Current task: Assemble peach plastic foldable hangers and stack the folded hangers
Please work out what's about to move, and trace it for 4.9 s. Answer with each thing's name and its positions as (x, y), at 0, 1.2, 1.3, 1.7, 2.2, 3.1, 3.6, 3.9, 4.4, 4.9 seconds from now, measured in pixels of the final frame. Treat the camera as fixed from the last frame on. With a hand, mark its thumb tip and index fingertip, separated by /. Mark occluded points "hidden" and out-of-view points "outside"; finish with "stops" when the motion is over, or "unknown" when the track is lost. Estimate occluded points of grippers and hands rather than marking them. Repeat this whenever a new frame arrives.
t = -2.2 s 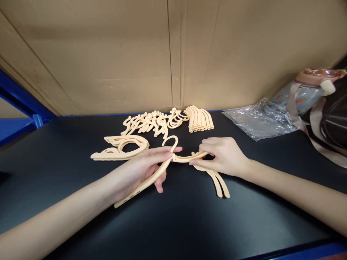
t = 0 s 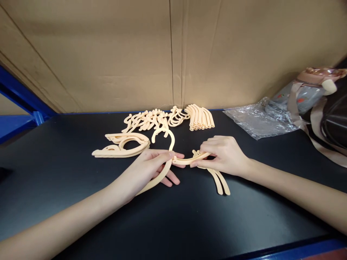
peach foldable hanger body with hook: (173, 160) (173, 160) (173, 161) (174, 162) (174, 165) (175, 165) (176, 156) (176, 161) (184, 163) (202, 152)
left hand: (177, 154)/(185, 158) (178, 153)/(186, 157) (179, 155)/(186, 159) (179, 158)/(186, 162) (179, 158)/(188, 159) (182, 156)/(192, 162) (181, 153)/(181, 166) (187, 159)/(181, 173) (196, 171)/(179, 180) (190, 183)/(191, 175)
right hand: (190, 165)/(205, 160) (191, 160)/(207, 155) (191, 161)/(207, 156) (191, 164)/(207, 158) (192, 173)/(211, 164) (192, 172)/(210, 166) (192, 156)/(209, 151) (194, 151)/(201, 135) (193, 173)/(185, 157) (200, 148)/(202, 148)

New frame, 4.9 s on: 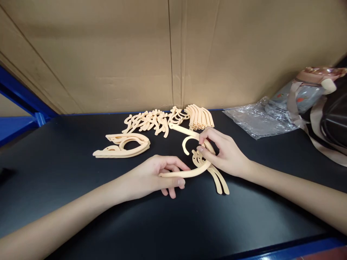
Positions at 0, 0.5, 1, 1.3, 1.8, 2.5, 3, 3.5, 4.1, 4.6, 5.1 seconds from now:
peach foldable hanger body with hook: (202, 152) (198, 135) (198, 140) (196, 143) (197, 145) (194, 150) (196, 152) (193, 154) (189, 156) (196, 146) (196, 147)
peach notched hanger end piece: (212, 174) (212, 174) (212, 174) (212, 174) (193, 190) (185, 161) (179, 154) (174, 165) (173, 166) (173, 165) (175, 162)
left hand: (189, 183)/(191, 175) (178, 153)/(175, 134) (179, 159)/(184, 145) (191, 196)/(203, 169) (187, 181)/(191, 179) (175, 175)/(187, 163) (162, 160)/(178, 155) (187, 170)/(175, 167) (183, 168)/(179, 166) (178, 166)/(176, 163) (179, 165)/(170, 170)
right hand: (199, 148)/(202, 148) (207, 134)/(205, 134) (206, 137)/(202, 133) (207, 139)/(200, 139) (209, 141)/(200, 141) (194, 154)/(188, 152) (194, 160)/(194, 159) (194, 161)/(195, 161) (193, 166)/(193, 164) (195, 172)/(195, 170) (196, 167)/(195, 166)

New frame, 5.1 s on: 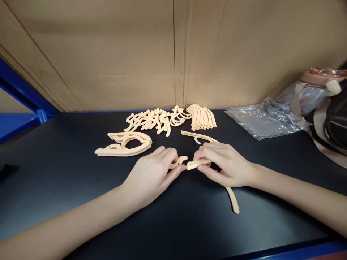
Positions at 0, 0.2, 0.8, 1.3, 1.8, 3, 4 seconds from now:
peach notched hanger end piece: (178, 162) (178, 161) (184, 163) (177, 166) (178, 167) stops
left hand: (182, 164)/(173, 169) (183, 164)/(170, 171) (183, 163)/(172, 174) (189, 170)/(168, 176) (191, 173)/(171, 177) (190, 173)/(171, 174) (192, 175)/(173, 176)
right hand: (199, 167)/(197, 166) (199, 161)/(197, 159) (203, 165)/(209, 168) (198, 165)/(201, 165) (195, 168)/(196, 167) stops

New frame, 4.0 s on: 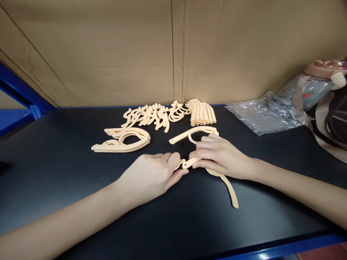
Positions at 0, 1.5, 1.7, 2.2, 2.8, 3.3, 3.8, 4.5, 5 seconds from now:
peach foldable hanger body with hook: (197, 142) (198, 141) (198, 141) (191, 147) (192, 152) (190, 153) (189, 152) (183, 150) (185, 148)
peach notched hanger end piece: (179, 164) (180, 164) (181, 165) (179, 157) (177, 148) (177, 149) (179, 149) hidden hidden
left hand: (190, 170)/(172, 172) (185, 166)/(174, 169) (184, 167)/(174, 169) (177, 175)/(182, 173) (175, 182)/(192, 184) (173, 181)/(193, 179) (183, 188)/(200, 182) (179, 192)/(206, 184) (174, 156)/(178, 155)
right hand: (194, 164)/(192, 163) (194, 162)/(193, 159) (194, 163)/(193, 161) (193, 175)/(193, 157) (196, 184)/(185, 148) (195, 183)/(186, 149) (193, 183)/(183, 151) (194, 173)/(185, 155) (190, 175)/(188, 146)

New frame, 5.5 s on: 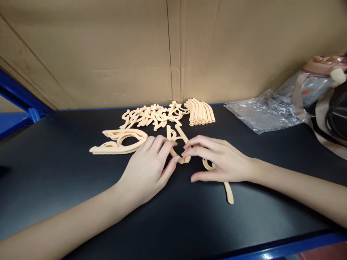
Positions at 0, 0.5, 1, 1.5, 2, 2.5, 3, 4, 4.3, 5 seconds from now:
peach foldable hanger body with hook: (178, 143) (177, 146) (182, 154) (180, 157) (178, 159) (184, 160) (183, 159) (178, 167) (180, 168) (187, 165)
peach notched hanger end piece: (170, 134) (169, 136) (181, 142) (179, 138) (180, 141) (188, 146) (187, 145) (186, 148) (187, 147) (190, 148)
peach notched hanger end piece: (227, 186) (227, 186) (227, 186) (228, 192) (223, 158) (217, 149) (217, 147) (219, 151) (217, 150) (211, 157)
left hand: (177, 156)/(177, 147) (181, 159)/(177, 150) (182, 166)/(185, 159) (180, 162)/(182, 152) (165, 161)/(184, 156) (165, 164)/(187, 164) (178, 172)/(189, 164) (163, 173)/(185, 164) (185, 189)/(197, 166) (185, 176)/(183, 176)
right hand: (192, 181)/(185, 158) (191, 170)/(185, 158) (193, 158)/(185, 150) (197, 165)/(199, 164) (219, 163)/(221, 162) (221, 153)/(222, 154) (221, 153)/(223, 151) (214, 156)/(215, 156) (216, 154)/(212, 152) (213, 160)/(208, 163)

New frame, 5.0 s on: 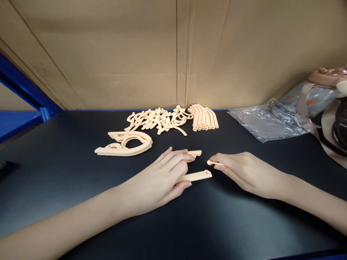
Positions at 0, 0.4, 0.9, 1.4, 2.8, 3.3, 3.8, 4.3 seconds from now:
peach notched hanger end piece: (215, 163) (216, 168) (216, 166) (218, 166) (217, 175) (217, 176) (218, 178) (218, 179)
left hand: (187, 182)/(186, 182) (190, 182)/(188, 180) (189, 180)/(190, 173) (189, 179)/(189, 178) (192, 184)/(189, 183) stops
right hand: (217, 167)/(211, 170) (215, 172)/(211, 178) (210, 174)/(222, 180) (212, 173)/(225, 180) (213, 180)/(223, 179) (211, 183)/(225, 178) (211, 185)/(225, 180) (210, 192)/(226, 181)

